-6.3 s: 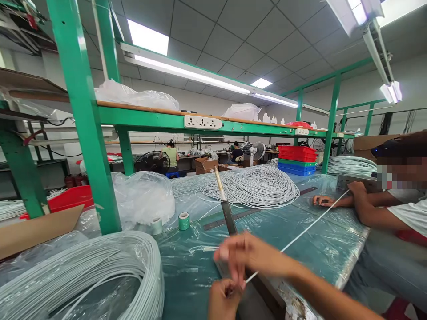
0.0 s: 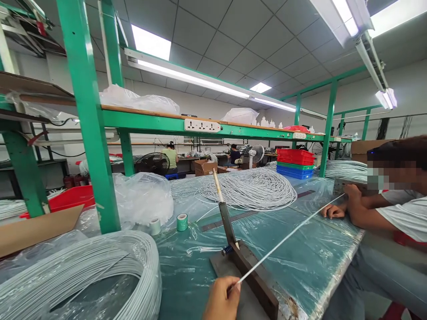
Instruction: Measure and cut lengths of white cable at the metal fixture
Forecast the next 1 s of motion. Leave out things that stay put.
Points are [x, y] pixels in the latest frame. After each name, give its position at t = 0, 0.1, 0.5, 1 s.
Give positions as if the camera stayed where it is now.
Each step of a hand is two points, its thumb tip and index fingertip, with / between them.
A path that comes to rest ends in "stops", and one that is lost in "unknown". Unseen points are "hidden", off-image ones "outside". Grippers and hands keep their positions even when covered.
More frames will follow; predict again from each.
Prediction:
white cable strand: [288, 236] [292, 245] [288, 242] [286, 240]
left hand: [239, 285]/[242, 282] [238, 283]/[240, 290] [238, 279]/[232, 299] [238, 278]/[233, 294]

